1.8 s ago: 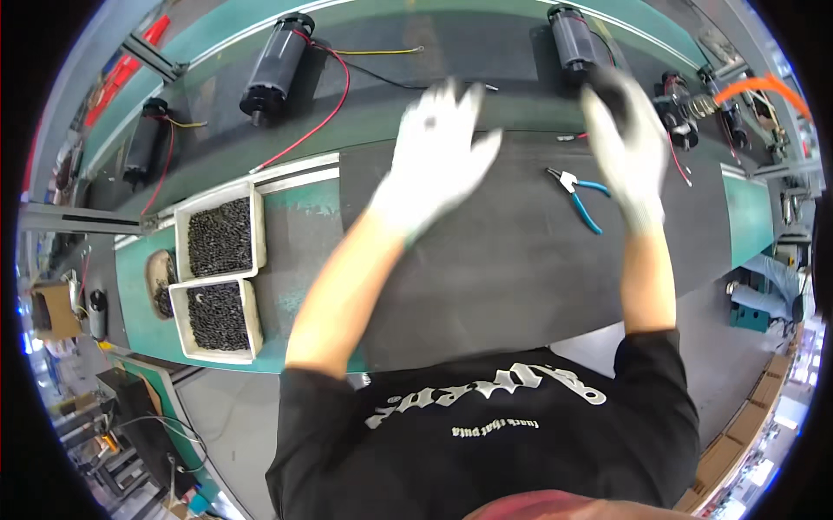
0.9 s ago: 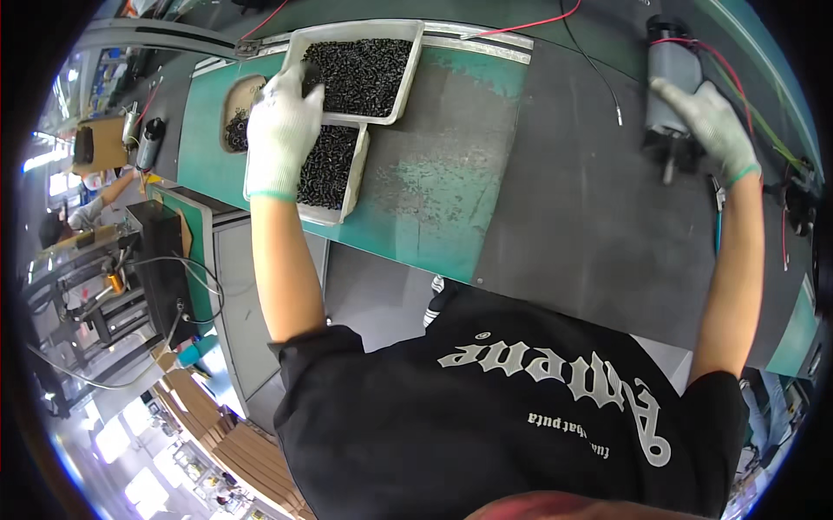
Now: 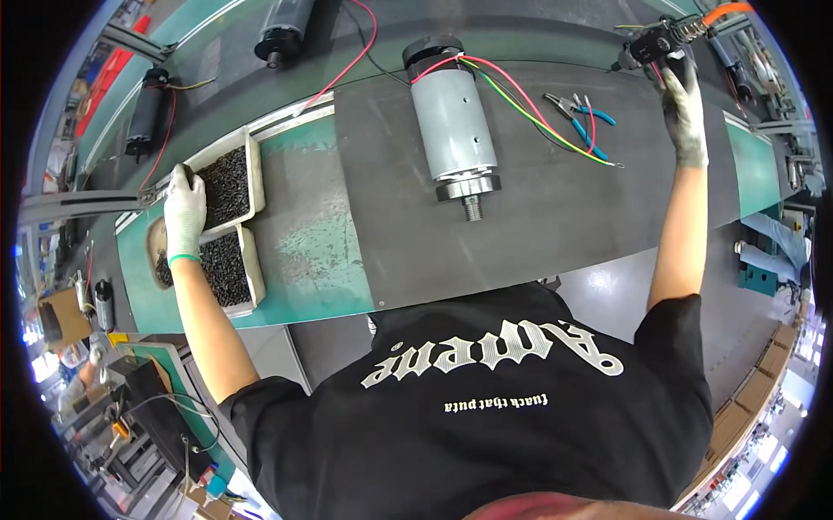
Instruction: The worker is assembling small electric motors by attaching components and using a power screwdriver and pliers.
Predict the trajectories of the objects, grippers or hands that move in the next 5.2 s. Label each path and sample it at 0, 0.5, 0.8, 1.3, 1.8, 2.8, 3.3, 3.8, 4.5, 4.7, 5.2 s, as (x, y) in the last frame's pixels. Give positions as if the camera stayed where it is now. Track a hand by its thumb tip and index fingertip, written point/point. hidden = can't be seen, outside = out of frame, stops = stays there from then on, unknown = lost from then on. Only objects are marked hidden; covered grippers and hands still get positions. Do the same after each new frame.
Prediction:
grey cylindrical electric motor: (453, 123) (453, 123) (453, 123) (453, 123) (470, 168) (519, 175) (514, 148) (513, 131) stops
pneumatic power screwdriver: (655, 45) (716, 113) (681, 141) (629, 208) (630, 163) (634, 181) (616, 107) (666, 161) (670, 174) (664, 179) (705, 207)
small black screw: hidden hidden (481, 183) (499, 251) (498, 209) hidden hidden hidden hidden hidden hidden
left hand: (192, 176)/(179, 168) (403, 221)/(411, 172) (440, 181)/(484, 175) (489, 241)/(501, 264) (484, 215)/(481, 213) (533, 213)/(521, 204) (523, 199)/(522, 198) (444, 222)/(443, 232) (194, 253)/(184, 250) (193, 255)/(181, 249) (542, 212)/(561, 207)
right hand: (666, 66)/(673, 48) (772, 130)/(743, 73) (723, 240)/(711, 226) (644, 226)/(647, 175) (595, 150)/(628, 93) (570, 181)/(583, 129) (576, 151)/(576, 113) (651, 154)/(654, 135) (643, 163)/(657, 139) (641, 169)/(657, 142) (743, 255)/(744, 205)

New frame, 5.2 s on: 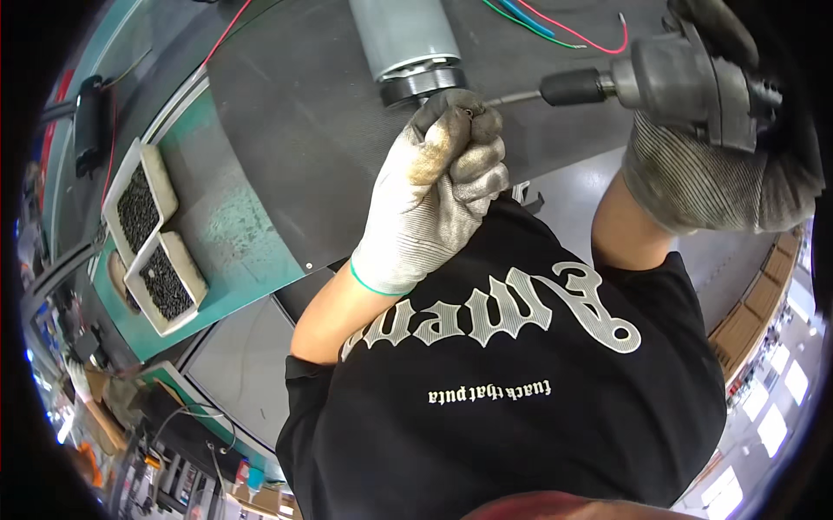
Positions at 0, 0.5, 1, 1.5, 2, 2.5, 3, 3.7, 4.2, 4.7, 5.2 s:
grey cylindrical electric motor: (407, 39) (407, 39) (422, 60) (427, 69) (402, 33) (436, 48) (439, 20) stops
pneumatic power screwdriver: (703, 91) (648, 110) (602, 58) (592, 61) (647, 40) outside hidden hidden outside stops
blue-handled pliers: (523, 13) (523, 13) (523, 13) (523, 13) (523, 13) (523, 13) outside (649, 14) outside (618, 8) (629, 16)
small black screw: (474, 109) (495, 146) hidden hidden hidden hidden hidden hidden hidden hidden hidden
left hand: (435, 114)/(472, 102) (469, 133)/(487, 156) (416, 107)/(444, 109) (415, 111)/(451, 109) (414, 114)/(443, 115) (465, 110)/(444, 112) (126, 299)/(124, 300) (132, 272)/(124, 272) (132, 277)/(123, 274) (130, 270)/(121, 265) (126, 258)/(120, 255)

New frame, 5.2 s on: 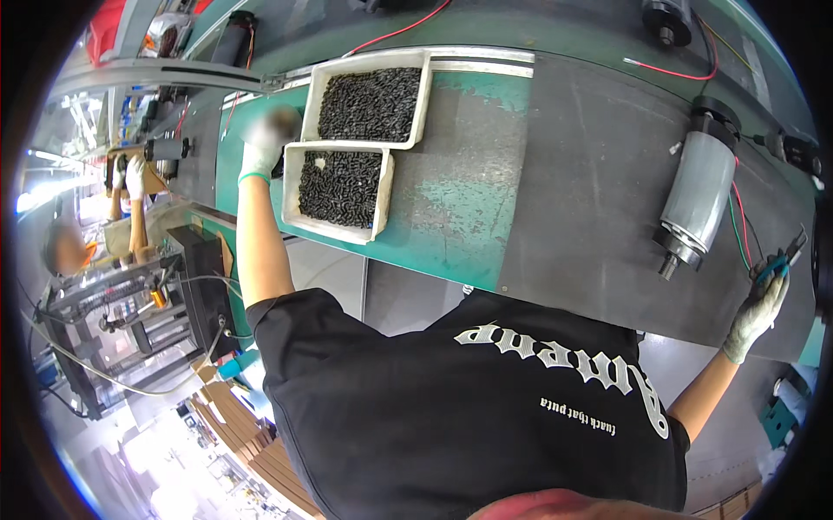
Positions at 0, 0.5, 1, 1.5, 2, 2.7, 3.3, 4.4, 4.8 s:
grey cylindrical electric motor: (698, 188) (698, 188) (698, 188) (698, 188) (698, 188) (694, 225) (721, 323) hidden hidden
grey cylindrical electric motor: (666, 18) (666, 18) (666, 18) (666, 18) (666, 18) (666, 18) (666, 18) (666, 18) (711, 22)
blue-handled pliers: (781, 261) (789, 264) (772, 346) (763, 348) (751, 322) (784, 257) (761, 381) (777, 228) (777, 228)
small black retaining ring: hidden hidden hidden (717, 296) (708, 279) hidden hidden hidden hidden
left hand: (278, 127)/(272, 118) (259, 125)/(253, 126) (731, 287)/(729, 219) (711, 279)/(735, 236) (719, 271)/(737, 225) (756, 212)/(722, 121) (702, 376)/(757, 339) (488, 286)/(500, 258) (533, 280)/(551, 258)
right hand: (778, 279)/(778, 260) (778, 279)/(775, 252) (755, 328)/(780, 290) (756, 348)/(781, 275) (750, 334)/(769, 269) (774, 270)/(774, 230) (768, 384)/(791, 323) unknown

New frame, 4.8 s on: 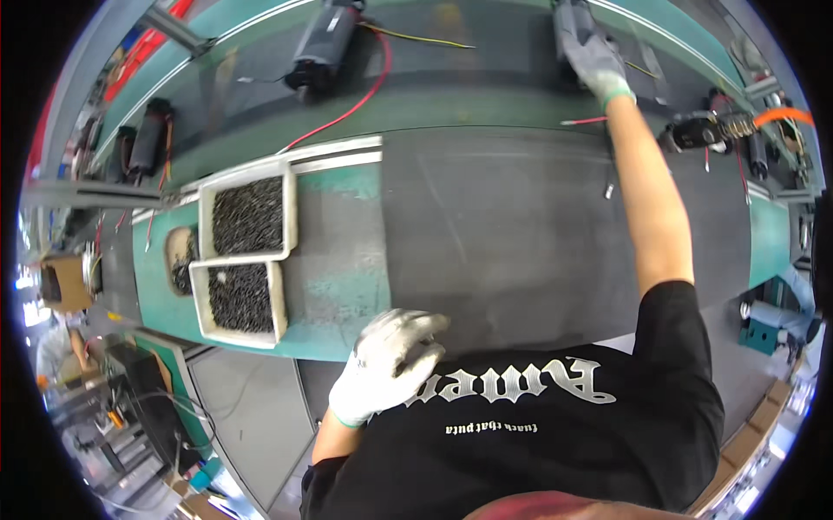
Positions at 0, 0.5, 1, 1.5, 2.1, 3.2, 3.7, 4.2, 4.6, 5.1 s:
grey cylindrical electric motor: (573, 32) (543, 39) (528, 183) (532, 188) (532, 188) (528, 220) (530, 227) (526, 220) (516, 192) (530, 200)
pneumatic power screwdriver: (696, 131) (696, 131) (696, 131) (720, 143) (701, 344) (639, 262) (629, 277) (633, 256) (678, 234) (684, 264)
left hand: (426, 348)/(437, 324) (230, 220)/(220, 209) (217, 217)/(210, 194) (244, 260)/(239, 222) (554, 314)/(579, 307) (515, 260)/(536, 261) (519, 263)/(534, 271) (518, 258)/(534, 266) (521, 273)/(508, 272) (227, 276)/(215, 274)
right hand: (587, 40)/(609, 30) (527, 55)/(541, 31) (569, 224)/(597, 165) (706, 156)/(707, 124) (750, 384)/(773, 338) (640, 251)/(675, 201) (617, 250)/(667, 209) (600, 251)/(618, 229) (718, 237)/(714, 199) (689, 251)/(695, 228)

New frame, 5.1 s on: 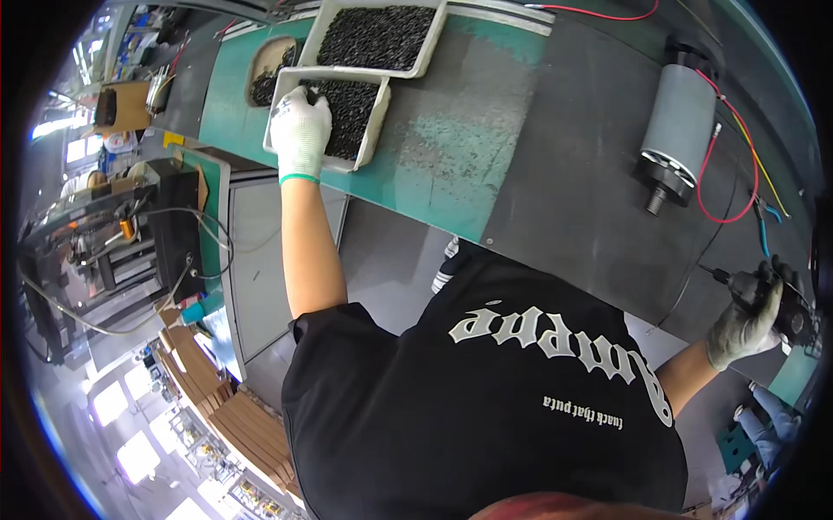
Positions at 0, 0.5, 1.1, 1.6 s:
grey cylindrical electric motor: (678, 123) (678, 123) (678, 123) (672, 162)
pneumatic power screwdriver: (771, 296) (776, 328) (775, 322) (767, 253)
left hand: (320, 98)/(306, 94) (539, 165)/(558, 133) (687, 232)/(685, 231) (638, 185)/(653, 211)
right hand: (776, 290)/(787, 273) (793, 349)/(816, 291) (794, 333)/(815, 290) (780, 226)/(807, 214)

